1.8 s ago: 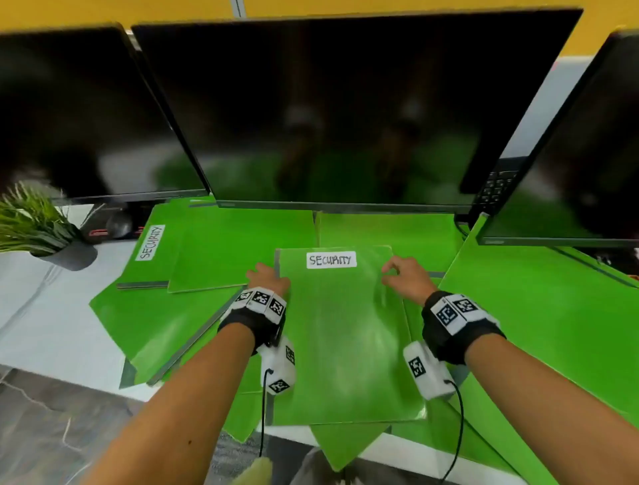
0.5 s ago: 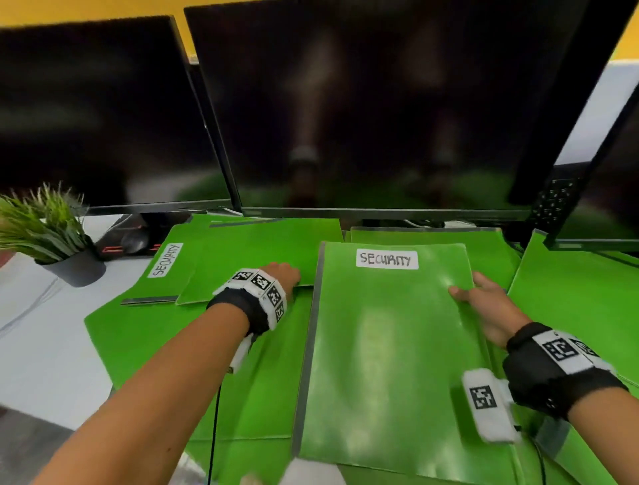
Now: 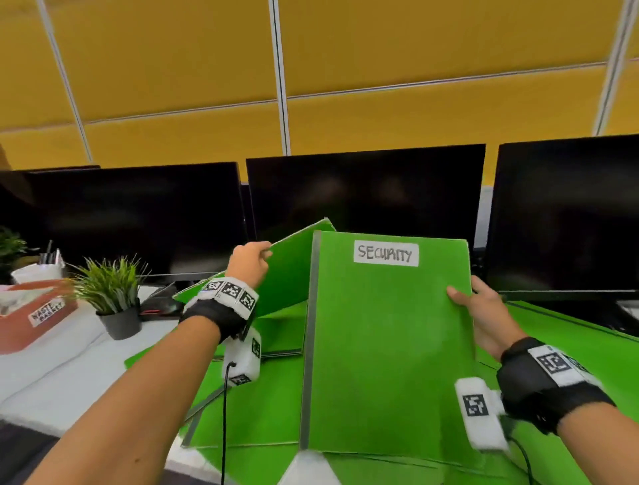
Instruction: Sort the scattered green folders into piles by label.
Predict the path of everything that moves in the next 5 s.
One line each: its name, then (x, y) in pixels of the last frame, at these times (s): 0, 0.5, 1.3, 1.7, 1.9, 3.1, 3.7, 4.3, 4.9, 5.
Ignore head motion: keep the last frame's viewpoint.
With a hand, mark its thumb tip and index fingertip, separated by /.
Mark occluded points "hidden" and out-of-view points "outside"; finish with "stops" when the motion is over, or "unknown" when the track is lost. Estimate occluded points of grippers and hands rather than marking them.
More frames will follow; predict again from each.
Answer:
green folder labelled SECURITY: (389, 345) (416, 273) (429, 252) (405, 246) (394, 228) (373, 275) (393, 275) (405, 289) (429, 324) (429, 336)
green folder labelled SECURITY: (285, 270) (313, 250) (354, 230) (371, 178) (384, 140) hidden hidden hidden hidden hidden
green folder labelled SECURITY: (275, 335) (275, 335) (275, 335) (275, 335) (275, 335) (229, 311) (307, 250) (312, 269) (316, 320) (322, 344)
left hand: (258, 254)/(269, 244) (299, 203)/(304, 199) (335, 215)/(336, 218) (368, 181)/(349, 153) (321, 203)/(283, 195) (283, 271)/(285, 272) (301, 218)/(317, 231) (320, 289)/(321, 312) (305, 320)/(291, 293) (308, 331)/(308, 312)
right hand: (449, 290)/(445, 276) (473, 230)/(477, 207) (482, 221)/(486, 212) (449, 215)/(450, 213) (452, 202)/(460, 198) (412, 247)/(421, 235) (454, 244)/(452, 222) (469, 250)/(464, 227) (486, 264)/(479, 249) (485, 280)/(476, 265)

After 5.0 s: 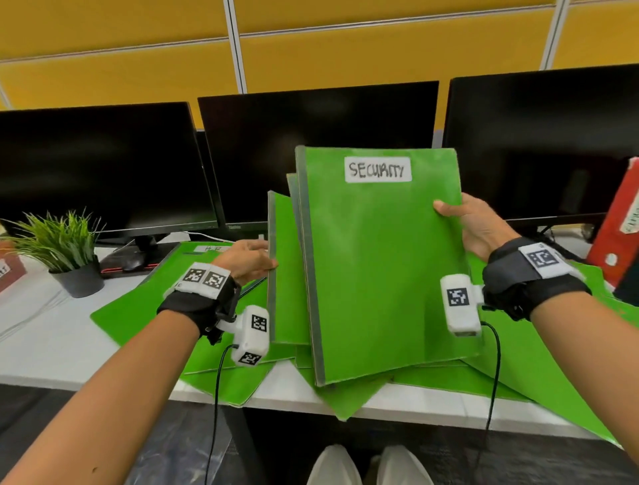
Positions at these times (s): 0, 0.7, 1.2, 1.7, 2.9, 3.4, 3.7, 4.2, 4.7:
green folder labelled SECURITY: (384, 262) (379, 233) (457, 164) (556, 199) outside (549, 126) (528, 148) (533, 132) hidden
green SECURITY folder with scribble: (458, 274) (458, 274) (458, 274) (534, 303) (504, 189) (449, 197) (447, 211) (467, 196) (535, 180)
left hand: (274, 265)/(274, 250) (326, 209)/(311, 198) (395, 240)/(349, 223) (499, 311)/(491, 286) (457, 164)/(471, 170) (487, 148)/(493, 140) (469, 170)/(461, 142) (468, 116)/(490, 95) (473, 144)/(415, 141)
right hand: (432, 207)/(425, 195) (429, 186)/(443, 174) (514, 157)/(532, 140) (621, 194)/outside outside (564, 156)/(563, 141) (528, 193)/(537, 163) (507, 183)/(527, 156) (618, 172)/outside

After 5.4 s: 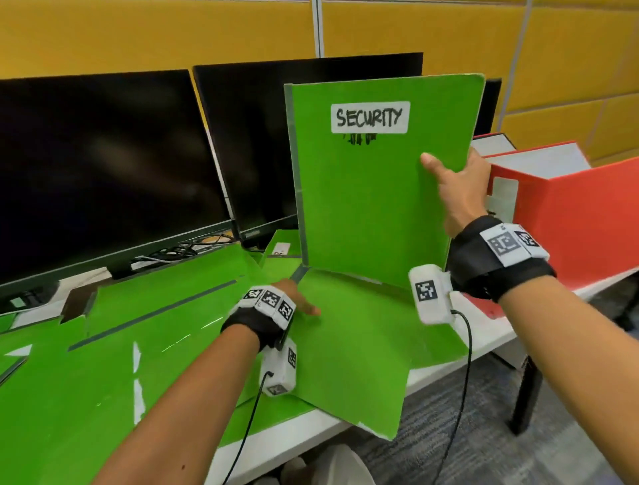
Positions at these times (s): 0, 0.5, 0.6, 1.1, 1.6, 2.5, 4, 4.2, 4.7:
green SECURITY folder with scribble: (377, 185) (367, 227) (353, 232) (305, 190) (296, 217) (235, 222) (204, 288) (176, 258) (147, 280)
green folder labelled TASK: (354, 345) (352, 361) (356, 354) hidden hidden hidden hidden hidden hidden
green TASK folder with torn white patches: (160, 360) (160, 360) (160, 360) (160, 360) (207, 369) (133, 339) outside outside hidden
left hand: (319, 307)/(288, 281) (276, 261)/(289, 261) (266, 241)/(272, 240) (222, 182)/(223, 195) (230, 304)/(212, 291) (117, 253)/(104, 247) outside outside (61, 308)/(23, 280)
right hand: (420, 152)/(439, 142) (412, 177)/(417, 166) (400, 181)/(404, 169) (357, 166)/(376, 151) (336, 207)/(349, 197) (268, 191)/(284, 182) (256, 253)/(263, 223) (232, 233)/(246, 200) (185, 257)/(223, 228)

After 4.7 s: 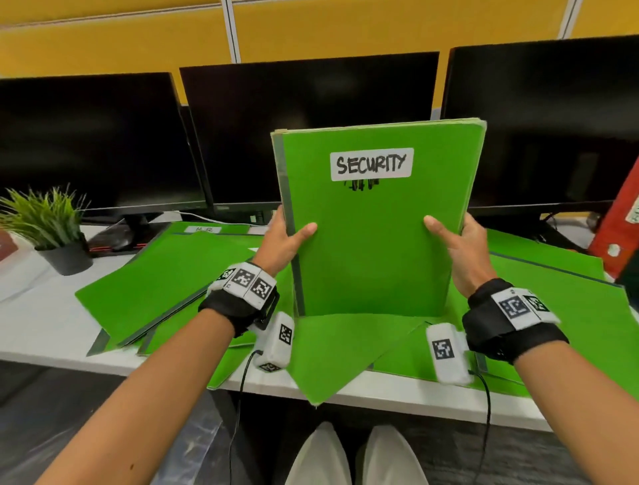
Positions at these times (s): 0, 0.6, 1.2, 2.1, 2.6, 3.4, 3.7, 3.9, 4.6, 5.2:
green SECURITY folder with scribble: (374, 222) (309, 184) (315, 201) (317, 174) (306, 211) (283, 210) (278, 202) (280, 177) (348, 215) (415, 227)
green folder with grey spine: (160, 280) (148, 269) (150, 267) (328, 58) hidden hidden hidden hidden hidden hidden
green folder labelled TASK: (185, 325) (185, 325) (185, 325) (185, 325) (185, 325) (190, 241) (246, 78) (252, 56) hidden hidden
left hand: (319, 223)/(297, 198) (223, 289)/(198, 277) (208, 268)/(208, 265) (219, 144)/(252, 150) (242, 216)/(235, 221) (178, 240)/(176, 240) (193, 175)/(193, 177) (175, 125)/(224, 152) (308, 198)/(271, 179) (365, 229)/(348, 232)
right hand: (423, 209)/(439, 198) (356, 178)/(370, 171) (366, 201)/(368, 188) (381, 178)/(392, 167) (356, 194)/(371, 179) (338, 209)/(353, 194) (337, 200)/(349, 185) (349, 185)/(367, 171) (394, 195)/(429, 189) (461, 224)/(485, 227)

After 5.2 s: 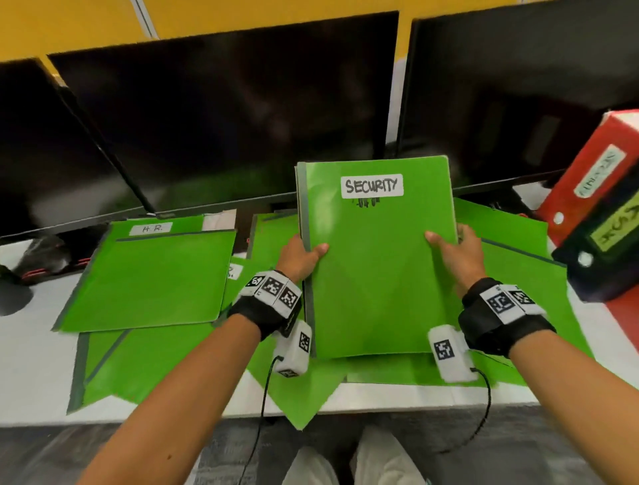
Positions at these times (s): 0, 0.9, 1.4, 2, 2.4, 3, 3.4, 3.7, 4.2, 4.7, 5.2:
green SECURITY folder with scribble: (379, 255) (461, 279) (461, 279) (461, 279) (461, 279) hidden hidden hidden hidden hidden hidden
green folder labelled TASK: (275, 240) (327, 235) (325, 225) (289, 184) (281, 199) (384, 224) (465, 288) (471, 296) (461, 269) stops
green folder labelled H.R.: (305, 385) (305, 385) (305, 385) (305, 385) (305, 385) (305, 385) (305, 385) (305, 385) (328, 314) (320, 331) (279, 255)
left hand: (329, 242)/(311, 240) (339, 290)/(339, 254) (319, 260)/(318, 261) (236, 174)/(220, 153) (233, 203)/(227, 187) (328, 227)/(324, 227) (399, 287)/(396, 282) (409, 295)/(389, 277) (317, 266)/(294, 262) (289, 290)/(259, 277) (251, 209)/(254, 204)
right hand: (425, 229)/(447, 224) (406, 279)/(407, 247) (354, 279)/(343, 250) (335, 186)/(345, 175) (346, 184)/(358, 169) (448, 219)/(472, 201) (489, 280)/(523, 257) (484, 297)/(514, 270) (367, 281)/(369, 252) (341, 315)/(345, 274) (317, 220)/(334, 195)

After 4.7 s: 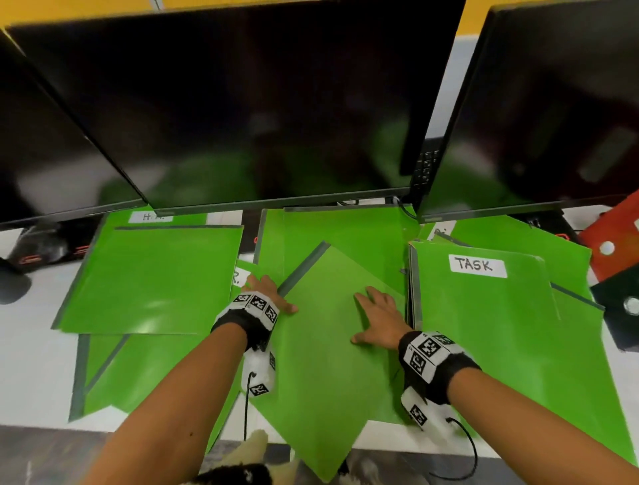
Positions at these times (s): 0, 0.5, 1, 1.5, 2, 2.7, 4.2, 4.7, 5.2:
green folder labelled H.R.: (324, 350) (302, 279) (268, 229) (282, 308) (360, 300) (404, 337) (494, 312) stops
plain green folder with grey spine: (155, 280) (155, 280) (155, 280) (155, 280) (155, 280) (155, 280) (155, 280) (175, 278) (171, 264)
left hand: (295, 304)/(263, 284) (256, 228)/(260, 220) (200, 205)/(206, 212) (199, 320)/(200, 300) (300, 291)/(294, 292) (356, 323)/(352, 323) (226, 305)/(220, 287) (193, 339)/(194, 299) (154, 311)/(169, 301)
right hand: (349, 340)/(355, 290) (331, 241)/(352, 209) (285, 264)/(285, 257) (300, 330)/(305, 296) (433, 275)/(447, 246) (493, 335)/(491, 311) (296, 316)/(298, 300) (224, 302)/(228, 286) (192, 276)/(181, 271)

